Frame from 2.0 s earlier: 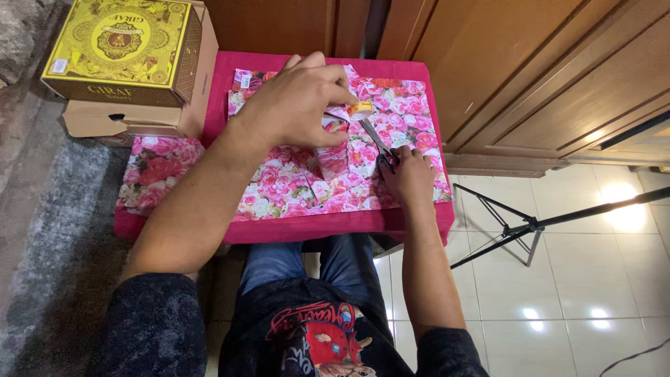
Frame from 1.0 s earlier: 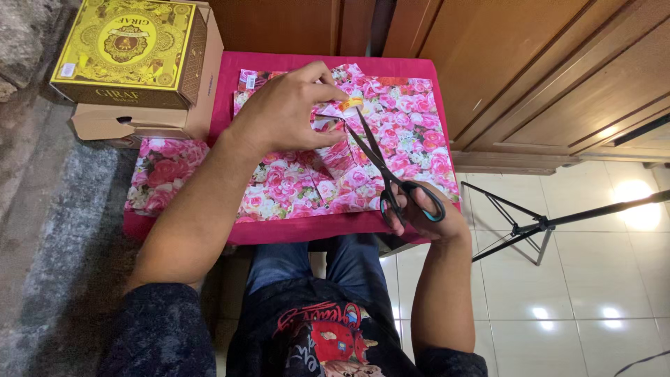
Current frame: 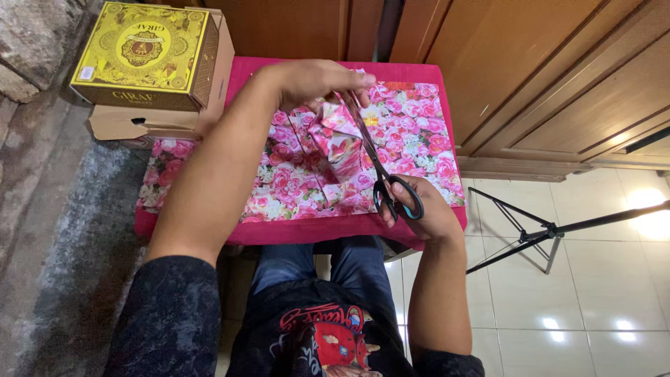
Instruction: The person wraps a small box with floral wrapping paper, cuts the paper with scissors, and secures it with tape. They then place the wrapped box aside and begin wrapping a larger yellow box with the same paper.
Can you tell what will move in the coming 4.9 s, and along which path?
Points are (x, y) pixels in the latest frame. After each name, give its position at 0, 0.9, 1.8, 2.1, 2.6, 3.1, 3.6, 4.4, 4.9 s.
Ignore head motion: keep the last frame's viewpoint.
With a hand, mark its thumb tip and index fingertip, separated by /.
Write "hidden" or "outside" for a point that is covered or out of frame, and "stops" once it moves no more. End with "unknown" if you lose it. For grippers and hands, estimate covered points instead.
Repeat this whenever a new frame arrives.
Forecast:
black-handled scissors: (381, 172) (389, 165) (377, 158) (362, 147) (305, 146) (321, 132) (389, 144) (352, 159) (352, 159)
small yellow tape roll: (370, 120) (374, 116) (374, 118) (359, 122) (356, 126) (356, 128) (335, 111) (316, 81) (332, 126)
narrow floral-wrapped box: (337, 136) (339, 142) (335, 143) (318, 152) (315, 147) (316, 146) (307, 144) (340, 121) (385, 128)
left hand: (367, 81)/(361, 106) (371, 109)/(382, 119) (370, 112)/(380, 123) (367, 114)/(379, 122) (363, 135)/(377, 124) (363, 131)/(375, 122) (345, 104)/(362, 115) (312, 78)/(320, 73) (342, 127)/(338, 124)
right hand: (395, 185)/(386, 199) (401, 183)/(388, 198) (390, 174)/(377, 188) (364, 176)/(360, 177) (329, 177)/(349, 146) (335, 172)/(350, 140) (396, 157)/(415, 154) (343, 160)/(366, 129) (374, 131)/(388, 105)

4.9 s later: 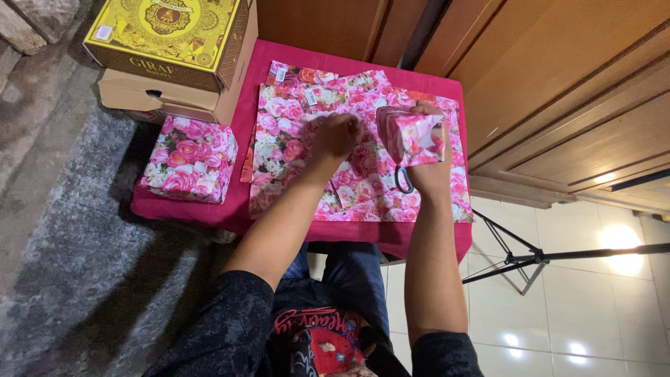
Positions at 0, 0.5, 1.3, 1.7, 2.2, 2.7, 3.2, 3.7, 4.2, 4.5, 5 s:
small yellow tape roll: (353, 126) hidden hidden hidden (350, 135) (350, 135) (350, 135) (350, 133) (349, 131) (389, 117) (416, 124)
narrow floral-wrapped box: (410, 136) (400, 151) (400, 132) (404, 140) (414, 119) (379, 120) (427, 91) (364, 86) (327, 68) (333, 96) (365, 112)
left hand: (359, 127)/(355, 123) (391, 188)/(404, 109) (410, 162)/(400, 107) (412, 165)/(407, 112) (421, 142)/(416, 96) (403, 141)/(412, 113) (365, 114)/(337, 64) (368, 142)/(372, 78) (345, 104)/(322, 62) (352, 128)/(335, 90) (374, 162)/(356, 112)
right hand: (399, 138)/(417, 114) (391, 168)/(387, 131) (405, 140)/(426, 121) (413, 128)/(418, 104) (435, 149)/(439, 116) (373, 155)/(418, 123) (415, 127)/(468, 116) (368, 133)/(386, 90) (359, 145)/(354, 132) (387, 123)/(388, 121) (403, 142)/(411, 129)

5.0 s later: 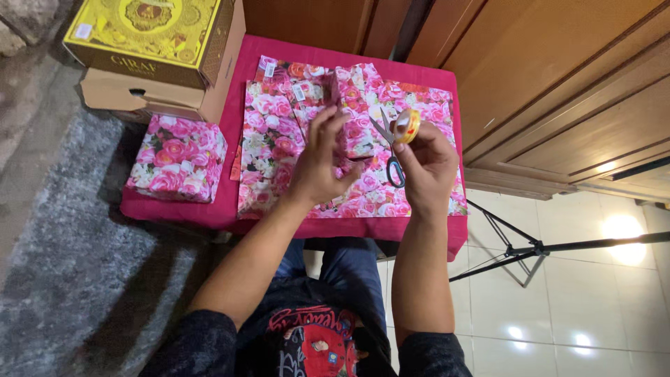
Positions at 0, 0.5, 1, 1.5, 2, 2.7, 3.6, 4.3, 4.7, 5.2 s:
small yellow tape roll: (406, 126) (387, 144) (387, 153) (383, 156) (391, 168) (385, 166) (386, 175) (372, 165) (367, 160) (374, 166)
left hand: (365, 163)/(346, 111) (386, 163)/(378, 148) (376, 170)/(386, 160) (390, 175)/(382, 136) (386, 185)/(389, 158) (376, 180)/(374, 142) (373, 184)/(390, 165) (366, 175)/(374, 152) (363, 178)/(373, 144) (372, 186)/(388, 145)
right hand: (395, 142)/(403, 130) (377, 160)/(382, 144) (405, 163)/(391, 156) (381, 174)/(380, 160) (393, 181)/(385, 169) (392, 177)/(407, 150) (388, 177)/(379, 182) (391, 179)/(380, 153) (375, 172)/(385, 161) (395, 161)/(401, 157)

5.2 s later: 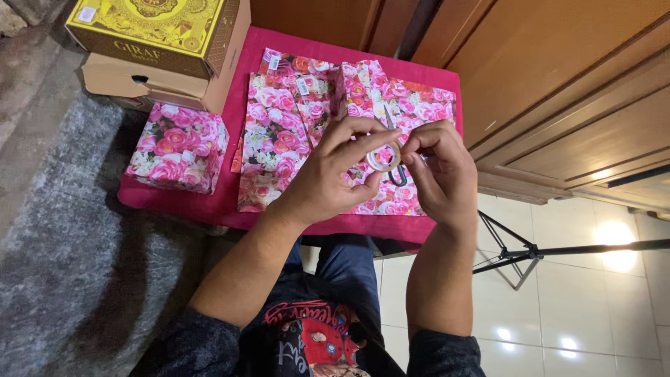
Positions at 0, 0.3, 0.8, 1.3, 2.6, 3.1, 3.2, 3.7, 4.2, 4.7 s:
small yellow tape roll: (383, 155) (381, 150) (364, 123) (395, 150) (376, 150) (400, 139) (393, 154) (376, 146) (384, 154) (391, 174)
narrow floral-wrapped box: (364, 92) (364, 92) (364, 92) (364, 92) (369, 79) (391, 96) (390, 98) (380, 115) (369, 135) (367, 157)
left hand: (379, 178)/(397, 135) (380, 172)/(382, 121) (373, 137)/(364, 109) (347, 169)/(366, 136) (372, 91)/(362, 70) (385, 98)/(365, 55) (392, 87)/(389, 55) (371, 78)/(391, 72) (376, 130)/(382, 105) (384, 156)/(393, 131)
right hand: (402, 153)/(409, 149) (406, 148)/(409, 151) (402, 125)/(406, 127) (406, 127)/(412, 125) (390, 138)/(391, 137) (414, 123)/(412, 125) (414, 126)/(412, 129) (397, 127)/(396, 129) (407, 139)/(413, 138) (413, 156)/(411, 146)

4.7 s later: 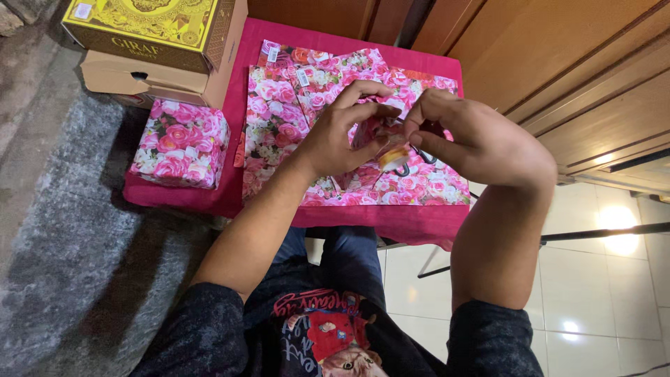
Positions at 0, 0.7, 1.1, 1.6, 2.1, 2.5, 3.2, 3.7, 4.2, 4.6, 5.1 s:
small yellow tape roll: (393, 159) (398, 178) (395, 159) (395, 152) (389, 158) (386, 160) (399, 151) (394, 165) (389, 164) (386, 159) (386, 171)
narrow floral-wrapped box: (375, 134) (378, 146) (380, 146) (380, 149) (373, 149) (376, 143) (381, 143) (375, 141) (372, 144) (368, 142) (366, 146)
left hand: (383, 143)/(393, 117) (387, 146)/(396, 117) (392, 157)/(391, 121) (403, 172)/(398, 118) (394, 178)/(396, 125) (393, 183)/(392, 123) (397, 188)/(392, 126) (393, 177)/(388, 119) (389, 167)/(390, 125) (385, 163)/(388, 125) (371, 144)/(395, 121)
right hand: (414, 141)/(412, 131) (423, 151)/(421, 143) (419, 133)/(420, 123) (416, 133)/(418, 119) (400, 128)/(408, 112) (398, 128)/(413, 105) (398, 125)/(416, 107) (412, 145)/(427, 129) (403, 147)/(416, 130) (402, 145)/(420, 134) (417, 158)/(433, 147)

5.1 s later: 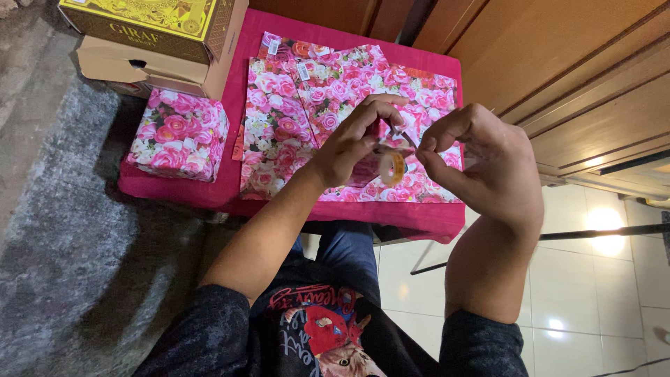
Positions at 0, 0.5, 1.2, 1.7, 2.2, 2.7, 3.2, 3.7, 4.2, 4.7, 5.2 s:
small yellow tape roll: (392, 168) (400, 165) (393, 165) (398, 193) (393, 172) (401, 171) (404, 170) (403, 170) (398, 173) stops
narrow floral-wrapped box: (381, 140) (387, 141) (390, 142) (388, 145) (390, 140) (388, 142) (386, 141) (384, 142) (386, 143) (391, 135) (397, 138)
left hand: (376, 140)/(401, 117) (397, 197)/(406, 117) (408, 184)/(411, 107) (380, 143)/(401, 122) (383, 139)/(398, 122) (386, 142)/(400, 126) (384, 144)/(395, 124) (388, 146)/(398, 128) (388, 145)/(399, 128) (383, 139)/(404, 128) (392, 159)/(404, 133)
right hand: (423, 155)/(441, 145) (414, 140)/(432, 128) (415, 138)/(428, 125) (426, 169)/(439, 154) (409, 131)/(422, 120) (405, 125)/(420, 113) (403, 132)/(417, 114) (400, 132)/(405, 102) (400, 135)/(412, 86) (441, 170)/(431, 171) (387, 178)/(396, 178)

